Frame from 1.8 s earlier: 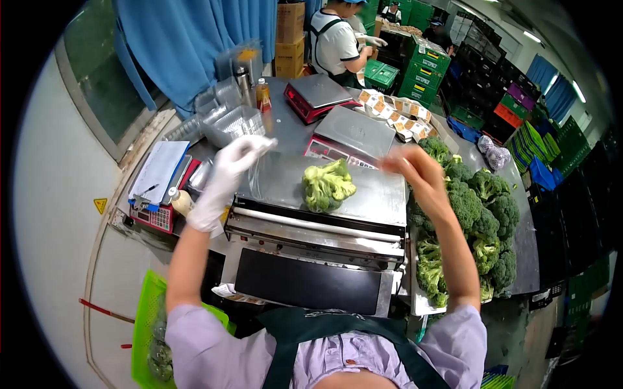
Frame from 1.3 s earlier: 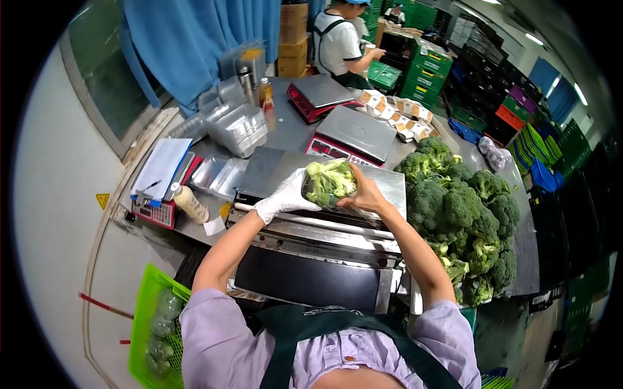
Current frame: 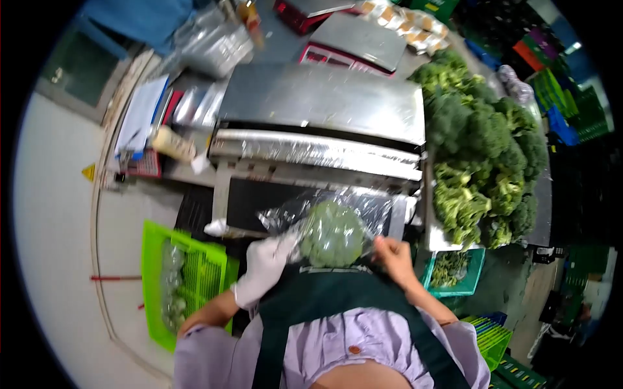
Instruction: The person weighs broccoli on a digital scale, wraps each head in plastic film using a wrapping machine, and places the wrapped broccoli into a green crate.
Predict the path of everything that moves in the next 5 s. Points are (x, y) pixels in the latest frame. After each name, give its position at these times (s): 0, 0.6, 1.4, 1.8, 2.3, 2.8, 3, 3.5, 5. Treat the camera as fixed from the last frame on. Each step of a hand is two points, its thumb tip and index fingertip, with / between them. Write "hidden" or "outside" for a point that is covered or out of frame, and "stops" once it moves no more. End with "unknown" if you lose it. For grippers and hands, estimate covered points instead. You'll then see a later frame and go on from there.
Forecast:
broccoli head: (332, 234) (344, 233) (336, 307) (338, 297) (346, 283) (265, 263) (181, 281) (205, 261) hidden
sheet of clear plastic film: (331, 219) (344, 227) (337, 282) (338, 289) (351, 280) (268, 260) (183, 279) (206, 260) hidden
left hand: (292, 238)/(291, 248) (313, 207)/(314, 205) (323, 260)/(339, 254) (295, 242)/(308, 237) (330, 291)/(322, 241) (227, 289)/(222, 265) (162, 289)/(169, 277) (188, 258)/(192, 268) (168, 191)/(160, 185)
right hand: (376, 238)/(374, 257) (373, 220)/(381, 232) (268, 236)/(302, 219) (258, 310)/(269, 295) (288, 272)/(292, 281) (287, 252)/(290, 259) (277, 261)/(283, 270) (282, 263)/(286, 271) (523, 152)/(545, 140)

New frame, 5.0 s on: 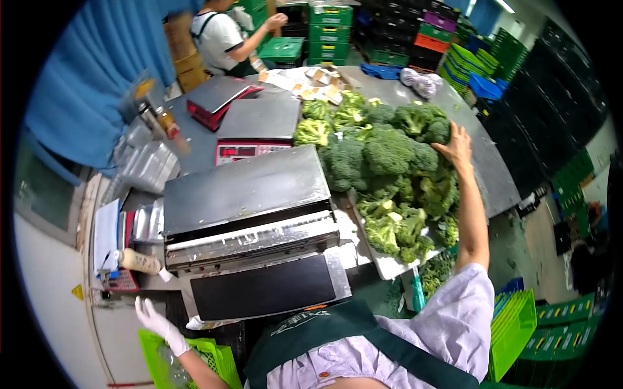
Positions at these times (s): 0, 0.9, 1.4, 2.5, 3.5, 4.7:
broccoli head: (425, 124) (250, 92) (240, 104) (238, 134) (260, 142) (259, 110)
broccoli head: hidden hidden (334, 103) (317, 116) (333, 106) (319, 115)
left hand: (145, 301)/(138, 297) (162, 266)/(154, 257) (198, 248)/(189, 237) (192, 249)/(184, 238) (254, 140)/(237, 138) (251, 99)/(240, 97)
right hand: (435, 147)/(452, 121) (316, 96)/(316, 74) (265, 123)/(258, 102) (327, 110)/(337, 109) (359, 111)/(356, 101) (337, 122)/(324, 107)

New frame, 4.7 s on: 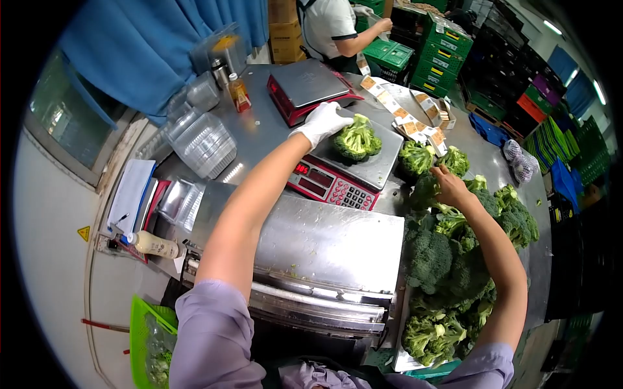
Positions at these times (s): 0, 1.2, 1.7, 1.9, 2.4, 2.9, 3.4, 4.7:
broccoli head: (356, 140) (277, 257) (289, 259) (289, 259) (289, 259) (281, 267) (273, 373) outside
sheet of clear plastic film: hidden hidden (283, 302) (277, 329) (293, 252) (282, 270) (267, 356) outside
left hand: (352, 123)/(337, 110) (254, 258)/(250, 222) (238, 289)/(243, 287) (218, 317)/(213, 315) (260, 252)/(268, 211) (259, 283)/(257, 241) (249, 355)/(268, 366) outside
right hand: (438, 197)/(432, 171) (372, 312)/(365, 301) (344, 322)/(338, 316) (350, 347)/(350, 346) (327, 282)/(352, 220) (298, 306)/(321, 259) (296, 356)/(294, 371) (303, 388)/outside

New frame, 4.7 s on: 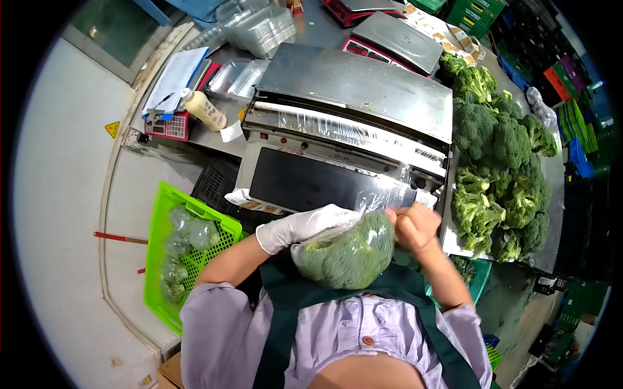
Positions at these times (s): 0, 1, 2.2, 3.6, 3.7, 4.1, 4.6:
broccoli head: (349, 251) (312, 283) (190, 258) hidden hidden hidden (202, 212)
broccoli head: (538, 136) hidden hidden (522, 121) (522, 109) (433, 52) (405, 51)
sheet of clear plastic film: (354, 241) (307, 286) (190, 258) hidden hidden hidden (202, 212)
left hand: (356, 225)/(365, 229) (283, 227)/(302, 221) (187, 265)/(182, 268) (235, 164)/(224, 152) (261, 166)/(250, 155) (311, 175)/(306, 163) (307, 175)/(306, 164)
right hand: (389, 209)/(403, 223) (273, 265)/(282, 275) (272, 233)/(274, 232) (541, 140)/(550, 121) (543, 124)/(547, 108) (445, 56)/(448, 34) (423, 43)/(411, 23)

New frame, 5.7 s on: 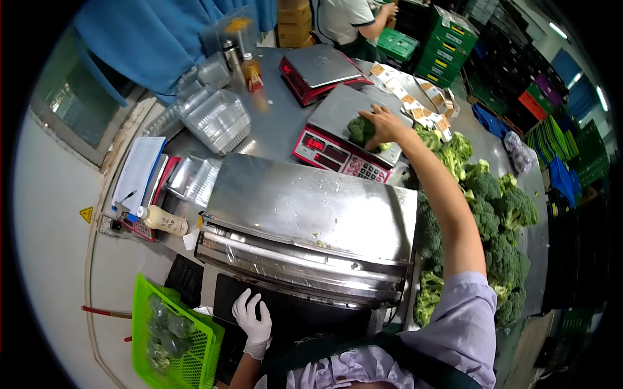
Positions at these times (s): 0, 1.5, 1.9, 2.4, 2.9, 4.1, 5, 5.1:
broccoli head: (365, 133) (326, 191) (324, 202) (330, 211) stops
small broccoli floret: hidden (455, 333) (455, 333) (455, 333) (453, 332) (346, 295) (348, 246) (353, 251)
left hand: (261, 304)/(258, 296) (336, 210)/(329, 177) (324, 225)/(328, 187) (320, 236)/(339, 195) (309, 222)/(330, 187) (333, 301)/(347, 288) (311, 223)/(312, 185) (322, 230)/(328, 191)
right hand: (371, 146)/(361, 111) (453, 346)/(454, 343) (432, 337)/(446, 334) (436, 347)/(441, 341) (446, 344)/(452, 343) (385, 317)/(386, 308) (352, 260)/(360, 252) (348, 258)/(359, 250)

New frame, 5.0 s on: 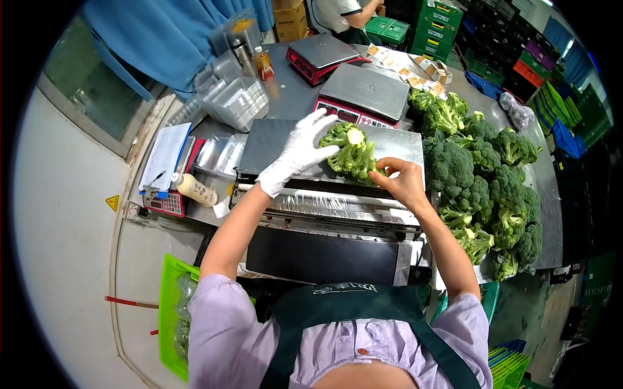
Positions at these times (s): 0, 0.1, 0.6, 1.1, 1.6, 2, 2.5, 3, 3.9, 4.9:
broccoli head: (345, 148) (347, 150) (353, 138) (348, 136) (344, 137) (348, 140) (336, 138) (339, 138) (340, 141) (348, 157)
small broccoli floret: (368, 166) (373, 166) (367, 138) (365, 133) (362, 135) hidden hidden hidden (354, 141) hidden
left hand: (335, 148)/(332, 118) (344, 157)/(345, 126) (344, 131)/(342, 118) (342, 127)/(338, 120) (352, 128)/(338, 122) (353, 134)/(341, 121) (339, 125)/(335, 124) (334, 124)/(334, 125) (335, 121)/(339, 127) (353, 171)/(350, 133)
right hand: (373, 176)/(379, 171) (369, 171)/(377, 165) (364, 149)/(375, 149) (352, 149)/(360, 149) (358, 147)/(361, 148) (338, 157)/(342, 152) (365, 193)/(370, 191) (339, 163)/(333, 145) (355, 151)/(359, 138) (386, 211)/(380, 201)

